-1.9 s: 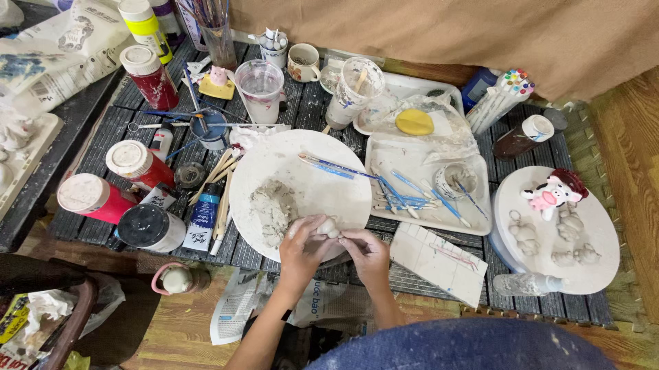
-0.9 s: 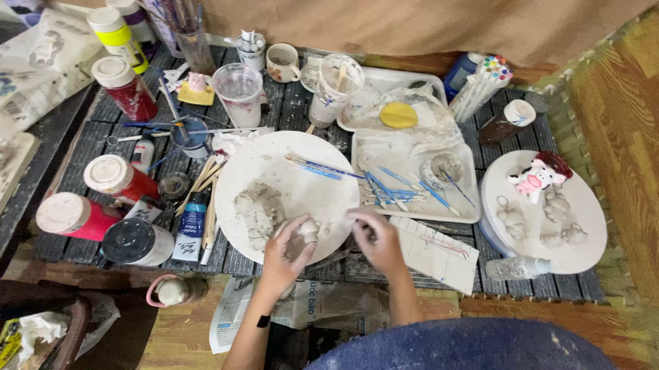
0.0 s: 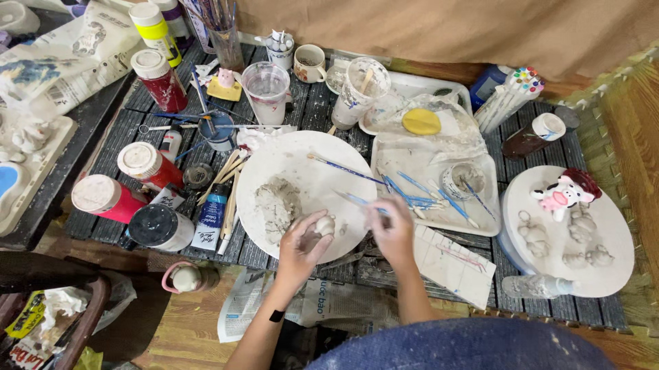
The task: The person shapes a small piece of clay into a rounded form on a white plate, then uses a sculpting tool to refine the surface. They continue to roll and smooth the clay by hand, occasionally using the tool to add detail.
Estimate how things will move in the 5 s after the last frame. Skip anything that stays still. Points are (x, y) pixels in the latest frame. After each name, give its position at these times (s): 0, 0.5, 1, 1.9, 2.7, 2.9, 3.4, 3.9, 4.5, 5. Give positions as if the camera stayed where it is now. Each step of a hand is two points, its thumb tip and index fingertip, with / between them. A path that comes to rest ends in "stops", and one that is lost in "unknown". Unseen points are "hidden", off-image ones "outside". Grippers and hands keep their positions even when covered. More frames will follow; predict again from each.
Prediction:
light blue sculpting tool: (359, 201) (383, 237) (391, 250) (369, 249) (374, 246) (366, 246) (369, 243) (370, 240) (368, 247) (362, 248)
right hand: (371, 211)/(368, 205) (391, 239)/(381, 237) (388, 251)/(383, 240) (356, 245)/(354, 240) (357, 244)/(355, 239) (353, 244)/(351, 237) (353, 242)/(350, 237) (353, 240)/(351, 235) (352, 244)/(350, 240) (348, 246)/(345, 242)

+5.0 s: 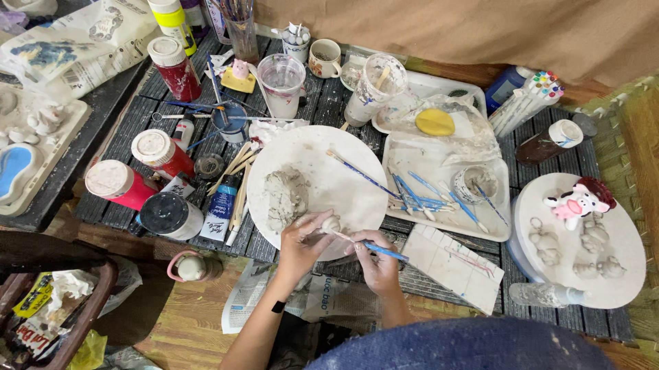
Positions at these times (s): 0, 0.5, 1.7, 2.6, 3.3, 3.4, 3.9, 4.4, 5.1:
light blue sculpting tool: (372, 247) (375, 248) (375, 248) (374, 242) (382, 237) (397, 237) (356, 211) stops
dark blue paintbrush: (366, 175) (366, 175) (366, 175) (366, 175) (366, 175) (366, 175) (366, 175) (369, 181) (336, 66)
right hand: (358, 244)/(355, 240) (361, 246)/(358, 241) (362, 245)/(359, 240) (361, 240)/(360, 236) (369, 236)/(366, 233) (379, 232)/(377, 228) (356, 223)/(350, 212) (388, 198)/(397, 187) (348, 67)/(348, 65)

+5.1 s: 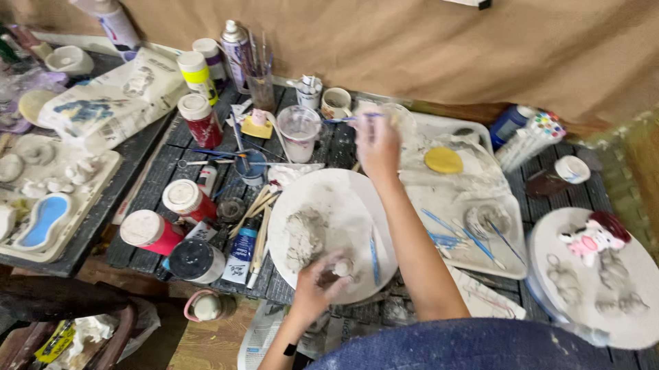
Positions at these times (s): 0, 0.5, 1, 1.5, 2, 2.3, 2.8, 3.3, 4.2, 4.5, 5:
dark blue paintbrush: (350, 118) (391, 160) (399, 254) (400, 252) (365, 146) (324, 133) hidden hidden hidden hidden hidden
left hand: (350, 281)/(344, 251) (347, 272)/(342, 247) (348, 273)/(343, 247) (348, 272)/(343, 247) (348, 272)/(345, 249) (347, 273)/(345, 248) (345, 269)/(340, 244) (348, 276)/(349, 254) (355, 285)/(354, 258) stops
right hand: (362, 119)/(362, 117) (421, 158)/(419, 158) (439, 248)/(431, 246) (441, 244)/(433, 243) (386, 155)/(385, 148) (319, 147)/(322, 124) (357, 287)/(359, 274) (371, 280)/(373, 270) (363, 280)/(365, 273) stops

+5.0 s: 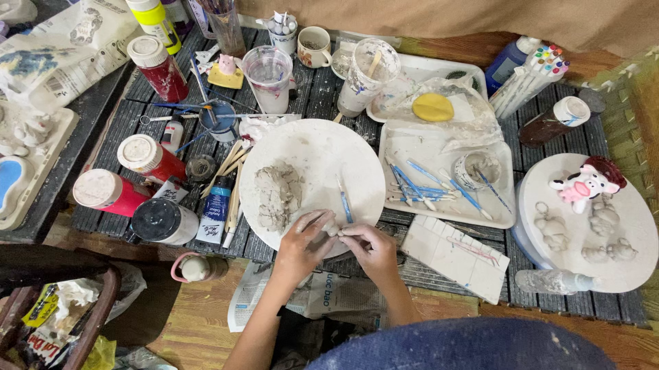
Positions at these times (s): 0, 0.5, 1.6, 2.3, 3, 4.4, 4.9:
left hand: (334, 240)/(332, 213) (335, 241)/(334, 214) (334, 240)/(326, 211) (333, 242)/(326, 216) (333, 243)/(324, 218) (330, 245)/(323, 225) (330, 243)/(325, 216)
right hand: (342, 237)/(345, 231) (343, 240)/(348, 234) (339, 237)/(347, 232) (340, 241)/(347, 237) (340, 244)/(345, 236) (341, 241)/(343, 233) (359, 227)/(360, 222)

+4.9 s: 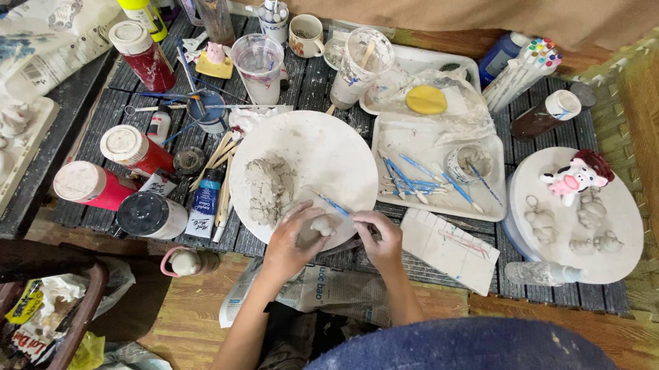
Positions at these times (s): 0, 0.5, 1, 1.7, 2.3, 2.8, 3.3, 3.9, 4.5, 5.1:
large gray clay lump: (269, 188) (269, 188) (262, 193) (259, 195) (257, 201) (267, 206) stops
tiny pinch of clay: hidden hidden hidden hidden (309, 199) (336, 207) (331, 227) (332, 234) (302, 225) (303, 223)
left hand: (325, 237)/(320, 210) (307, 241)/(292, 213) (277, 208)/(262, 179) (279, 210)/(262, 185) (282, 214)/(257, 183) (322, 239)/(316, 227) (328, 237)/(327, 223) (327, 240)/(325, 230) (292, 228)/(297, 228) (301, 227)/(293, 216)
right hand: (355, 222)/(356, 216) (352, 209)/(353, 204) (286, 193)/(276, 175) (286, 193)/(294, 188) (316, 202)/(309, 195) (350, 213)/(346, 198) (340, 231)/(334, 219) (338, 235)/(336, 229) (303, 218)/(305, 208) (312, 225)/(309, 215)

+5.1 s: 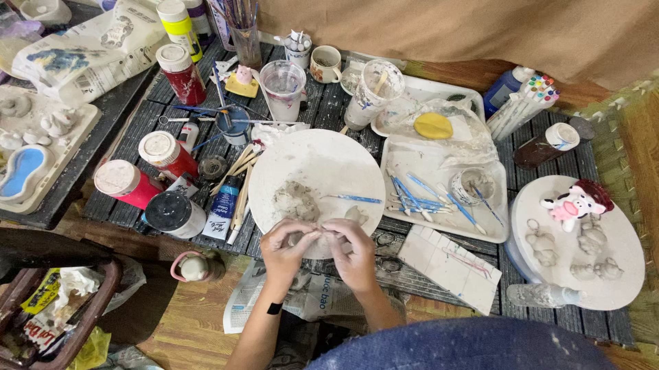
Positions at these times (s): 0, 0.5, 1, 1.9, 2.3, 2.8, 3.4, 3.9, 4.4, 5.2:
large gray clay lump: (295, 201) (295, 201) (295, 201) (295, 201) (304, 216) (294, 207) stops
tiny pinch of clay: (319, 230) (316, 231) (344, 236) (370, 234) (372, 236) (356, 248) (353, 249) (355, 249) (362, 248) (372, 234)
left hand: (317, 234)/(310, 222) (296, 228)/(278, 211) (317, 254)/(316, 235) (303, 246)/(301, 239) (301, 227)/(300, 210) (354, 259)/(348, 244) (352, 256)/(349, 239) (349, 257)/(341, 225) (341, 247)/(344, 237) (335, 255)/(338, 241)
right hand: (327, 233)/(325, 223) (319, 237)/(320, 222) (337, 239)/(341, 233) (372, 238)/(373, 231) (378, 236)/(374, 233) (361, 250)/(361, 245) (360, 255)/(359, 245) (360, 252)/(360, 244) (364, 250)/(368, 245) (376, 238)/(375, 230)

